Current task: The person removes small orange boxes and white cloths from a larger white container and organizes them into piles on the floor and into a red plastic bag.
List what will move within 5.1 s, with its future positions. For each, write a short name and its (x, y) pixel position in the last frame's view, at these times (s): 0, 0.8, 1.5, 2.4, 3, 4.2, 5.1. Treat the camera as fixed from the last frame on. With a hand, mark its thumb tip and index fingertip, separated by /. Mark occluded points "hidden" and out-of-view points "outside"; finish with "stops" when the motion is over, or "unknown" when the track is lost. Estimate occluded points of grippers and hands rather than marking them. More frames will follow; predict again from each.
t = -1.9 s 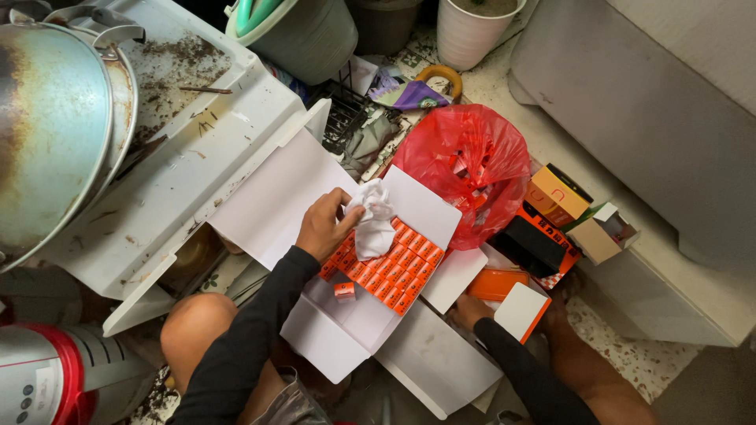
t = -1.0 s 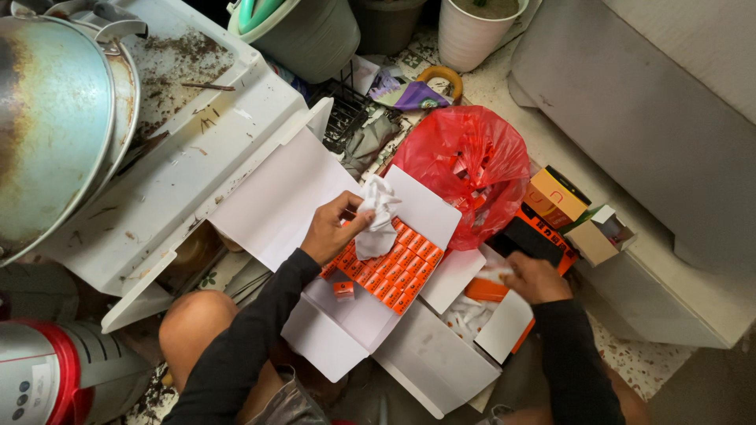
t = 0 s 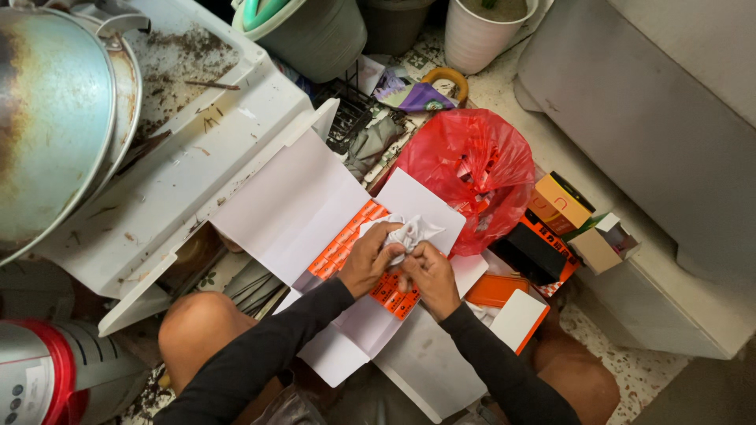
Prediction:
small white glue bottle: (399, 251) (417, 238) (420, 237) (441, 234) (431, 248) (405, 255) (422, 242)
left hand: (404, 244)/(406, 229) (396, 229)/(396, 210) (403, 244)/(397, 234) (414, 261)/(412, 237) (395, 241)/(400, 223) (383, 229)/(403, 220) (406, 256)/(413, 226)
right hand: (404, 255)/(405, 258) (425, 245)/(428, 233) (434, 242)/(433, 231) (446, 236)/(439, 232) (424, 250)/(420, 245) (402, 263)/(404, 258) (417, 251)/(422, 244)

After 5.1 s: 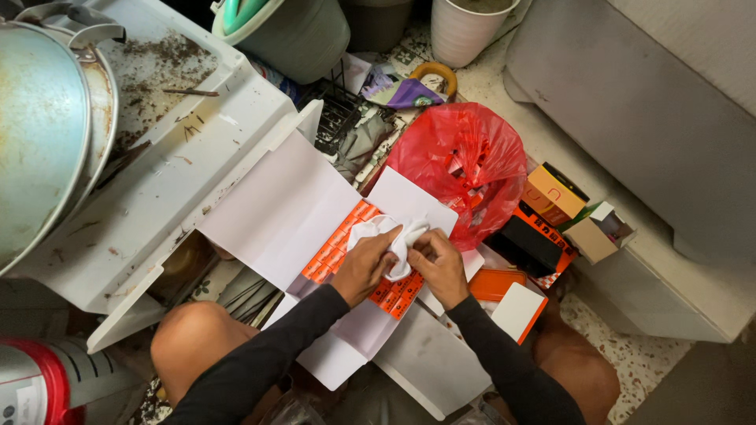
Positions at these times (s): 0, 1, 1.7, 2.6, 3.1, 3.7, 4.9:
white cloth: (387, 242) (381, 236) (353, 226) stops
small white glue bottle: (413, 240) (417, 235) (388, 229) (380, 214) (384, 219) (401, 268) (437, 248)
small orange glue box: hidden hidden hidden hidden (484, 202) (422, 246) (411, 248)
left hand: (397, 255)/(403, 224) (356, 220)/(381, 200) (388, 245)/(382, 239) (383, 228)/(376, 226) (386, 235)/(389, 217) (402, 275)/(411, 264) (406, 269)/(406, 218)
right hand: (408, 249)/(414, 241) (417, 244)/(426, 250) (429, 228)/(428, 222) (464, 200)/(471, 198) (496, 210)/(508, 189) (433, 257)/(441, 232) (442, 248)/(442, 233)

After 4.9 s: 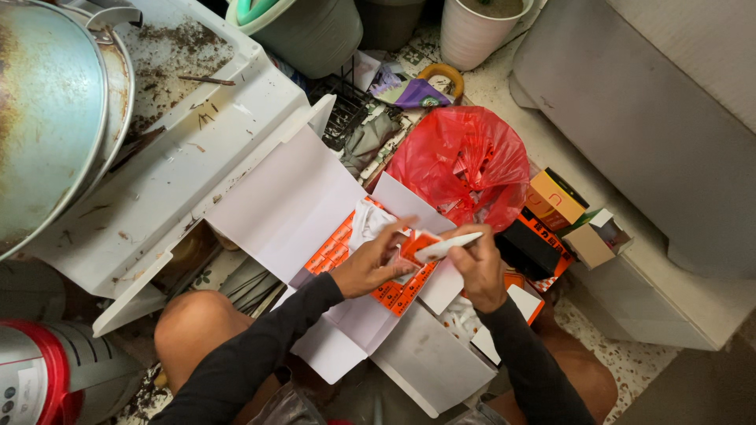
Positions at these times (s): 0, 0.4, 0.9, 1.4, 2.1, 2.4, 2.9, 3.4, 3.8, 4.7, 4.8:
small white glue bottle: (444, 247) (441, 248) (453, 238) (419, 251) hidden hidden hidden hidden hidden hidden hidden
small orange glue box: (419, 246) (411, 249) (411, 254) (412, 251) (413, 246) (407, 250) (401, 243) (411, 244) (411, 255) (346, 315) (346, 315)
left hand: (414, 267)/(415, 216) (412, 263)/(411, 241) (408, 258)/(412, 258) (405, 259)/(406, 253) (408, 257)/(413, 239) (408, 274)/(419, 230) (417, 266)/(407, 229) (419, 269)/(419, 222) (416, 267)/(421, 225) (382, 266)/(373, 258) (375, 278)/(366, 268)
right hand: (450, 247)/(450, 232) (450, 248)/(451, 233) (464, 242)/(465, 227) (414, 267)/(418, 243) (418, 255)/(422, 248) (422, 259)/(429, 255) (427, 253)/(420, 237) (427, 244)/(432, 234) (429, 246)/(431, 239) (437, 242)/(440, 228) (440, 243)/(443, 232)

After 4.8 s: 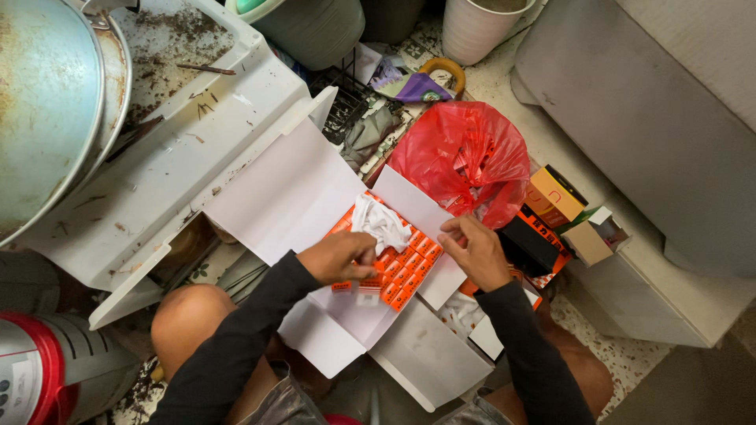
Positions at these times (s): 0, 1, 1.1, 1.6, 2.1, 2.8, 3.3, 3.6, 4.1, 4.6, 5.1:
white cloth: (380, 223) (380, 223) (380, 223) (380, 223) (380, 223) (380, 223) (371, 244) (387, 233) (390, 244) (417, 228) (435, 242)
small white glue bottle: hidden hidden hidden hidden hidden (433, 277) (356, 200) (370, 203) (376, 205) (396, 214) (398, 221)
flat orange packet: (497, 280) (497, 280) (497, 280) (488, 287) (489, 292) (489, 308) stops
left hand: (374, 273)/(366, 264) (349, 271)/(351, 258) (352, 288)/(354, 274) (367, 240)/(364, 234) (362, 235)/(362, 230) (424, 286)/(431, 267) (357, 201)/(365, 191) (372, 213)/(372, 202) (381, 212)/(384, 201) (391, 230)/(399, 212) (401, 238)/(410, 222)
right hand: (440, 239)/(444, 228) (464, 314)/(456, 289) (467, 313)/(454, 288) (448, 302)/(456, 297) (456, 302)/(462, 301) (438, 276)/(437, 271) (379, 251)/(379, 205) (411, 219)/(410, 208) (401, 235)/(401, 226) (397, 237)/(400, 217) (407, 233)/(409, 213)

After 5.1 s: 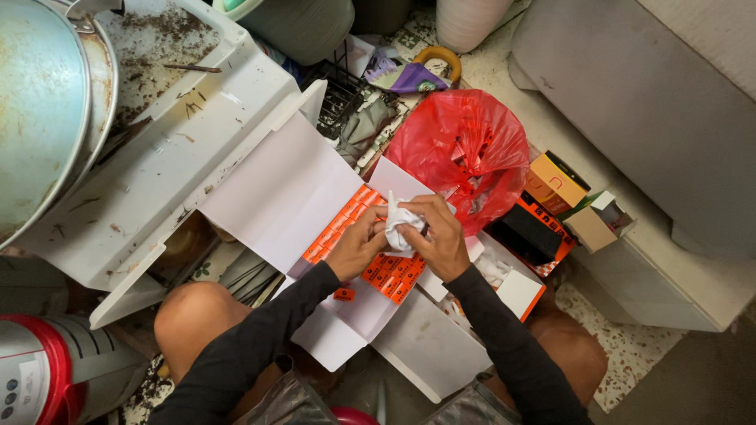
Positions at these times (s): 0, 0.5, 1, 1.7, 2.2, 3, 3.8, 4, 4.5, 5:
white cloth: (403, 228) (388, 212) (392, 229) (402, 221) (398, 228) (418, 222) (406, 233) (410, 225) (397, 228) (401, 229)
small white glue bottle: (391, 213) (368, 200) (367, 209) (385, 216) (371, 204) (393, 225) (391, 218) (391, 215) (378, 199) (386, 219)
left hand: (395, 230)/(403, 214) (372, 205)/(373, 201) (378, 214)/(387, 212) (395, 235)/(398, 221) (371, 206)/(366, 188) (393, 232)/(394, 215) (394, 229)/(399, 216) (398, 226)/(401, 214) (383, 216)/(382, 213) (407, 246)/(404, 235)
right hand: (401, 224)/(401, 204) (400, 225)/(401, 217) (387, 234)/(390, 223) (390, 225)/(406, 209) (389, 232)/(401, 225) (406, 207)/(421, 197) (401, 227)/(413, 229) (403, 227)/(420, 212) (388, 240)/(403, 213) (387, 232)/(400, 214)

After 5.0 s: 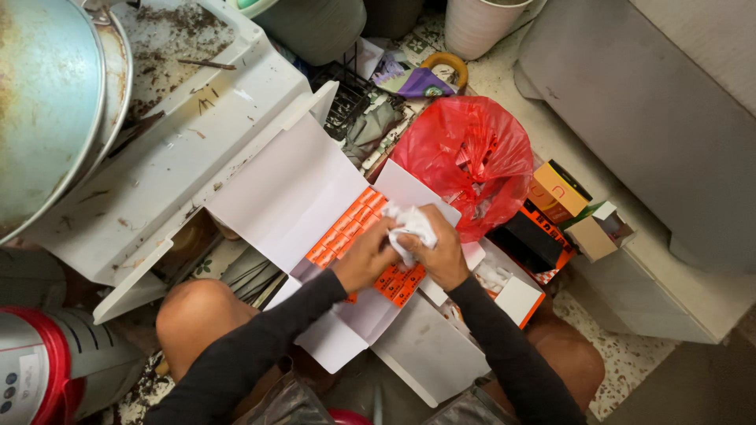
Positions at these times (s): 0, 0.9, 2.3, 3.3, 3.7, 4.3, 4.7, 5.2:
white cloth: (411, 231) (435, 232) (405, 201) stops
small white glue bottle: (391, 221) (404, 240) (359, 186) (424, 248) (424, 275) (409, 237) stops
small orange glue box: hidden hidden hidden (461, 200) (431, 249) (419, 252) (414, 218) (417, 221)
left hand: (412, 249)/(409, 238) (405, 247)/(408, 242) (356, 192)/(359, 189) (422, 257)/(422, 244) (424, 274)/(424, 263) (410, 246)/(407, 233) (407, 251)/(404, 236) (408, 252)/(406, 236)
right hand: (392, 234)/(405, 216) (428, 215)/(430, 221) (477, 186)/(483, 175) (487, 213)/(480, 215) (434, 246)/(432, 254) (423, 255)/(424, 250) (424, 249)/(428, 240) (435, 234)/(432, 230)

